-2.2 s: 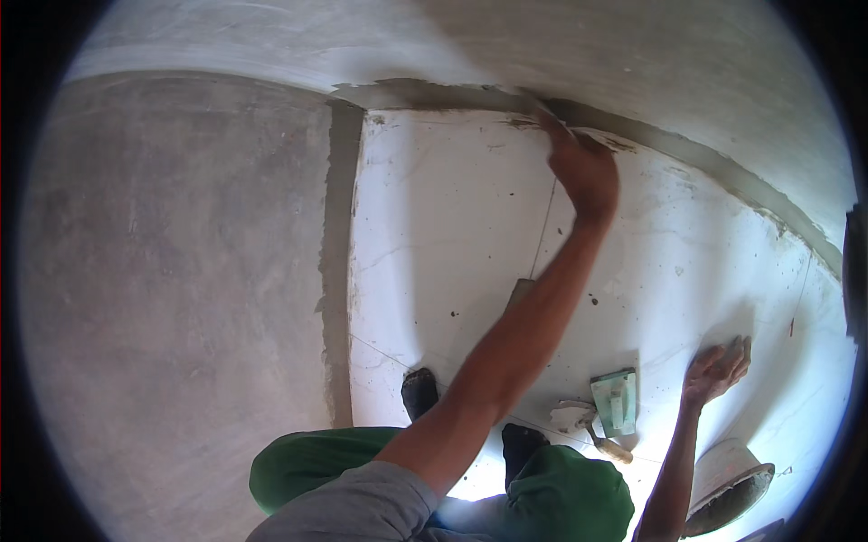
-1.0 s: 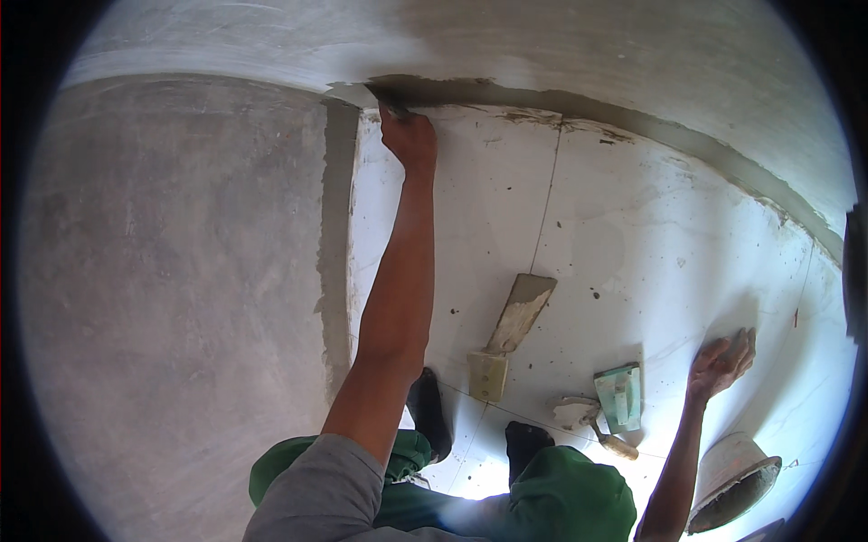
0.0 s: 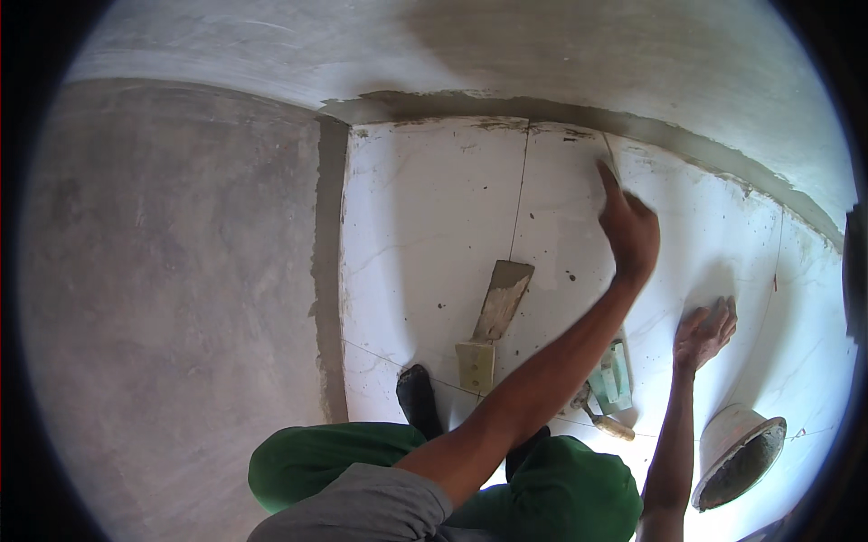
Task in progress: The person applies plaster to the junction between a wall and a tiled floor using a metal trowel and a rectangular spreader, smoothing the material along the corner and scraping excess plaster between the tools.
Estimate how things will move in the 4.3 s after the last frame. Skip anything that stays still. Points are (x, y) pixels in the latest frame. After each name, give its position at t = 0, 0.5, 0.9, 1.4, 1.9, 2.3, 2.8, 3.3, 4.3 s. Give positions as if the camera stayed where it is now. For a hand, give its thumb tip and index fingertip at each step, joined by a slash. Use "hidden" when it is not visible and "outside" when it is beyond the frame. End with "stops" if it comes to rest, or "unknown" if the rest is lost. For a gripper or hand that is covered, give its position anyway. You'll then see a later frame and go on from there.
wide metal scraper: (609, 160) (602, 279) (643, 305) (633, 293) (631, 295) (683, 327) (704, 356) (701, 355) (677, 330)
green plastic float: (612, 377) (612, 377) (612, 377) (609, 372) (663, 386) (674, 385) (683, 376) (692, 375) (703, 403)
left hand: (623, 192)/(595, 161) (601, 306)/(606, 288) (629, 330)/(632, 310) (617, 312)/(623, 290) (613, 316)/(624, 295) (656, 355)/(669, 329) (668, 373)/(699, 350) (656, 375)/(689, 356) (652, 355)/(666, 332)
right hand: (709, 308)/(724, 295) (708, 305)/(717, 294) (644, 408)/(638, 396) (616, 405)/(630, 398) (674, 395)/(672, 380) (687, 409)/(687, 374) (702, 402)/(698, 365) (706, 408)/(708, 371) (703, 436)/(713, 406)

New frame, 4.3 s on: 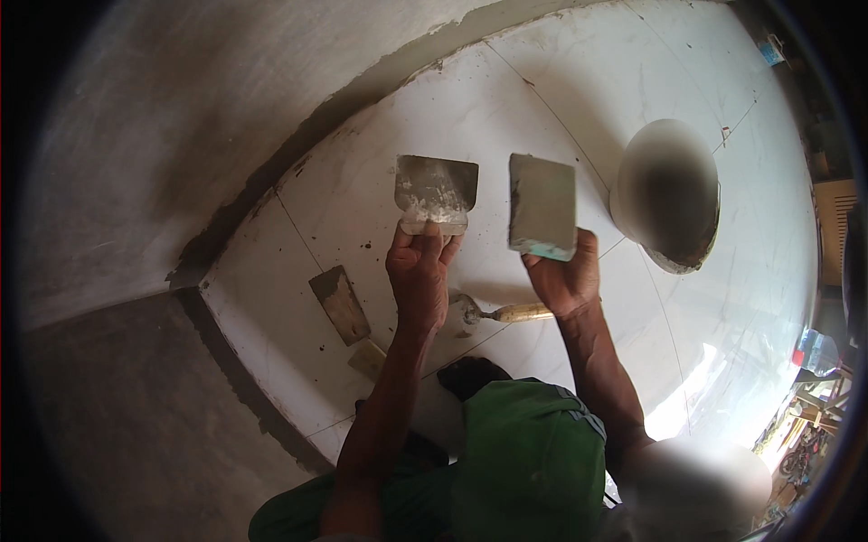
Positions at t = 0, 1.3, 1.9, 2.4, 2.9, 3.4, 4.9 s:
wide metal scraper: (435, 191) (458, 205) (489, 221) (486, 226) (480, 231) (413, 234) (401, 234)
green plastic float: (542, 206) (546, 237) (537, 177) (538, 187) (563, 185) (499, 233) (651, 303)
left hand: (435, 225)/(433, 202) (446, 227)/(450, 212) (478, 241)/(488, 231) (471, 244)/(481, 230) (453, 245)/(460, 229) (423, 226)/(441, 231) (394, 234)/(404, 249)
right hand: (570, 222)/(546, 196) (558, 252)/(557, 222) (542, 213)/(537, 187) (544, 222)/(538, 203) (574, 178)/(570, 159) (518, 220)/(496, 191) (660, 304)/(665, 297)

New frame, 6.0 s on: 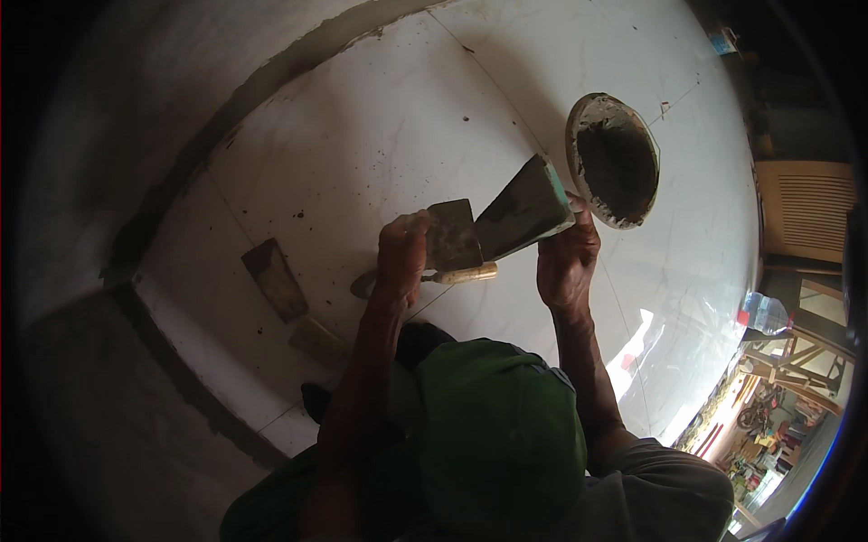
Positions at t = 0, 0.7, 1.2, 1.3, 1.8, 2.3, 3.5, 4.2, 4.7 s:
wide metal scraper: (450, 236) (440, 200) (451, 227) (448, 227) (436, 212) (433, 215) (384, 177) (258, 283) (244, 305)
green plastic float: (526, 210) (515, 254) (543, 259) (543, 251) (547, 217) (480, 250) (483, 262) (659, 230) (621, 191)
left hand: (424, 213)/(435, 221) (406, 168)/(417, 188) (431, 192)/(429, 209) (432, 194)/(428, 210) (411, 182)/(420, 196) (409, 188)/(420, 198) (365, 174)/(372, 169) (233, 270)/(222, 268) (231, 286)/(227, 292)
right hand: (553, 226)/(553, 197) (550, 247)/(526, 224) (539, 254)/(528, 249) (545, 236)/(530, 241) (580, 201)/(558, 178) (504, 254)/(491, 236) (499, 256)/(495, 242) (660, 208)/(649, 210) (626, 178)/(613, 170)

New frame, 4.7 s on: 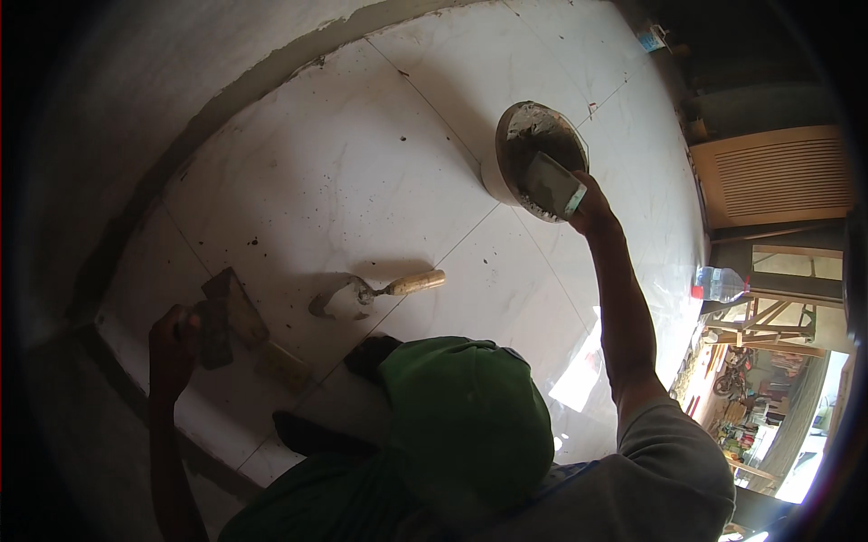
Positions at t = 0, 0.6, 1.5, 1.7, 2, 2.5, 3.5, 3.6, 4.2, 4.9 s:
wide metal scraper: (209, 333) (252, 392) (310, 412) (324, 417) (315, 416) (261, 359) (219, 335) (206, 340) (219, 428) (185, 390)
green plastic float: (555, 186) (436, 195) (348, 266) (355, 274) (394, 256) (530, 215) (386, 226) (376, 223) (215, 325) (261, 356)
plaster-stained wooden float: (239, 306) (239, 306) (239, 306) (239, 306) (239, 306) (239, 306) (239, 306) (239, 306) (239, 306) (352, 205)
left hand: (195, 315)/(191, 322) (233, 387)/(235, 388) (294, 412)/(303, 415) (308, 417)/(317, 419) (300, 412)/(302, 415) (244, 351)/(238, 364) (199, 348)/(206, 359) (185, 347)/(195, 358) (198, 452)/(201, 438) (169, 413)/(170, 400)
right hand: (558, 173)/(545, 167) (457, 191)/(408, 165) (355, 242)/(318, 252) (361, 245)/(325, 257) (414, 237)/(375, 237) (545, 216)/(544, 204) (400, 215)/(382, 216) (395, 199)/(373, 205) (224, 326)/(227, 313) (267, 343)/(273, 332)

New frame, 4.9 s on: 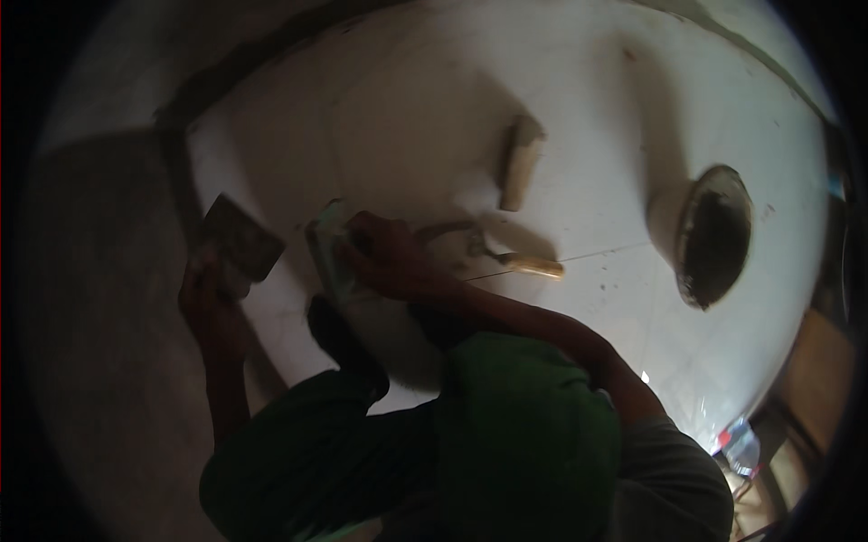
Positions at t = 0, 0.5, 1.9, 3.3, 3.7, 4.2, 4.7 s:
wide metal scraper: (237, 244) (245, 381) (330, 440) (320, 409) (314, 410) (323, 416) (317, 418)
green plastic float: (334, 252) (385, 245) (229, 224) (205, 147) (214, 149) (206, 168) (207, 185)
plaster-stained wooden float: (521, 163) (497, 165) stops
left hand: (207, 260)/(216, 245) (228, 397)/(231, 384) (316, 444)/(322, 447) (305, 411)/(312, 415) (300, 411)/(309, 416) (310, 418)/(317, 420) (302, 418)/(312, 421)
right hand: (348, 243)/(360, 234) (383, 234)/(400, 230) (228, 217)/(225, 207) (203, 140)/(204, 138) (212, 141)/(211, 132) (203, 158)/(202, 154) (205, 175)/(208, 174)

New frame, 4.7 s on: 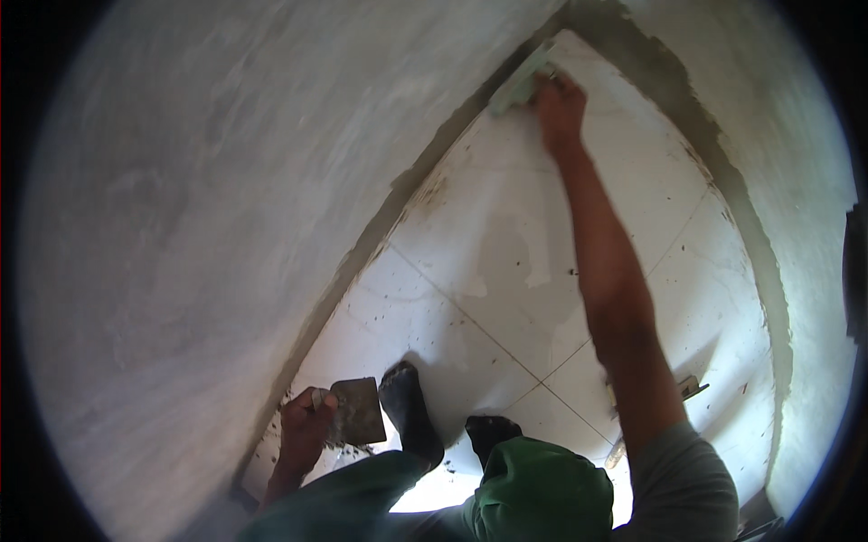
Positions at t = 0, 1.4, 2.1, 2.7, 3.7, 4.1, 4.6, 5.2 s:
wide metal scraper: (353, 412) (341, 455) (341, 434) (363, 423) (449, 379) (455, 364) (459, 358) (461, 353)
green plastic float: (521, 80) (441, 156) (435, 140) (460, 168) (432, 144) (467, 107) (467, 88) (543, 38)
left hand: (333, 398)/(337, 405) (319, 452)/(327, 458) (314, 431)/(324, 431) (335, 413)/(339, 420) (449, 353)/(447, 359) (451, 346)/(446, 355) (455, 337)/(445, 348) (455, 334)/(450, 340)
right hand: (540, 76)/(535, 77) (451, 154)/(464, 133) (451, 135)/(462, 118) (484, 164)/(491, 145) (456, 139)/(467, 122) (487, 106)/(498, 90) (488, 88)/(493, 71) (555, 36)/(558, 28)

